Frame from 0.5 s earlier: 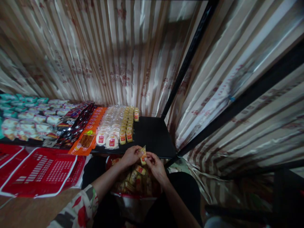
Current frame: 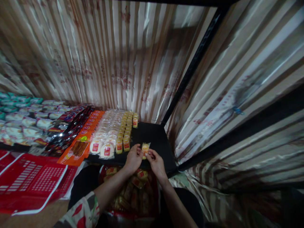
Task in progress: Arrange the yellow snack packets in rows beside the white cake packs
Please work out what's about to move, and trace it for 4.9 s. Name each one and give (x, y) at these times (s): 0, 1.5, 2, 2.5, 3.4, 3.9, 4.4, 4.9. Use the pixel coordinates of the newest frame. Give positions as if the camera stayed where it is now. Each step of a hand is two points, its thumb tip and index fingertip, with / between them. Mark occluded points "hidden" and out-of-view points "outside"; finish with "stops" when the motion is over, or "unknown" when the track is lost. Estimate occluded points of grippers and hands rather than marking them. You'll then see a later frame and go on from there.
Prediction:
yellow snack packet: (145, 150) (135, 127) stops
left hand: (141, 151)/(141, 146) (137, 130)/(136, 128) (146, 128)/(144, 122) (145, 148)/(145, 142) (134, 184)/(136, 180) (135, 176)/(136, 175) (134, 180)/(139, 181) (139, 173)/(143, 165)
right hand: (146, 154)/(146, 151) (137, 130)/(136, 127) unknown

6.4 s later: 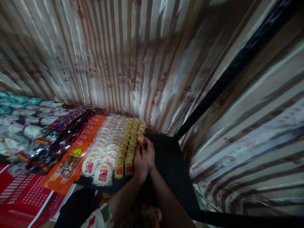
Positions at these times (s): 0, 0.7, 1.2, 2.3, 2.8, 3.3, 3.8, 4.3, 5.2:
yellow snack packet: hidden hidden hidden hidden hidden hidden hidden outside (141, 218)
right hand: (142, 144)/(144, 139) (143, 147)/(143, 143) (147, 165)/(145, 157) (124, 209)/(119, 199) (120, 196)/(117, 197) (122, 196)/(118, 193) outside/(123, 215) unknown

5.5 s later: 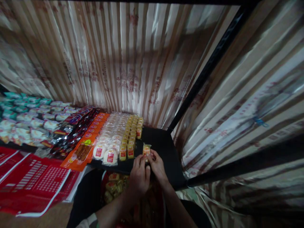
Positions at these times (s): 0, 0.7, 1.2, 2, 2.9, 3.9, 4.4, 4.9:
yellow snack packet: (146, 151) (140, 138) stops
yellow snack packet: hidden hidden hidden hidden hidden (129, 190) (138, 178) (143, 148)
left hand: (148, 167)/(148, 158) (144, 149)/(142, 142) (142, 147)/(142, 142) (141, 173)/(145, 166) unknown
right hand: (147, 154)/(148, 151) (141, 139)/(141, 138) (141, 140)/(141, 136) (145, 168)/(141, 159) (126, 192)/(122, 184) (132, 194)/(130, 186) (142, 180)/(140, 172) (146, 151)/(145, 145)

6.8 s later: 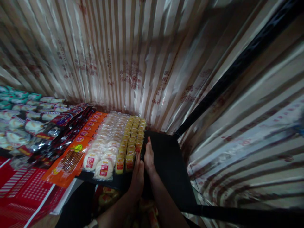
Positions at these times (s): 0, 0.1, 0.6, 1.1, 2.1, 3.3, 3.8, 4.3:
left hand: (142, 161)/(142, 155) (141, 160)/(142, 154) (140, 160)/(141, 154) (141, 159)/(140, 153) outside/(117, 211) (106, 189)/(108, 186) unknown
right hand: (149, 143)/(148, 138) (148, 141)/(145, 136) (147, 136)/(143, 132) (149, 131)/(145, 127) (121, 216)/(118, 207) unknown

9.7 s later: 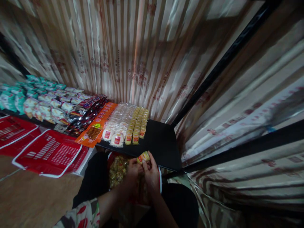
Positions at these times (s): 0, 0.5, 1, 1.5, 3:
yellow snack packet: (143, 157) (146, 143) (142, 136) stops
right hand: (146, 161)/(149, 152) (149, 144)/(150, 140) (145, 136)/(147, 131) (144, 137)/(145, 136) (130, 187)/(127, 184)

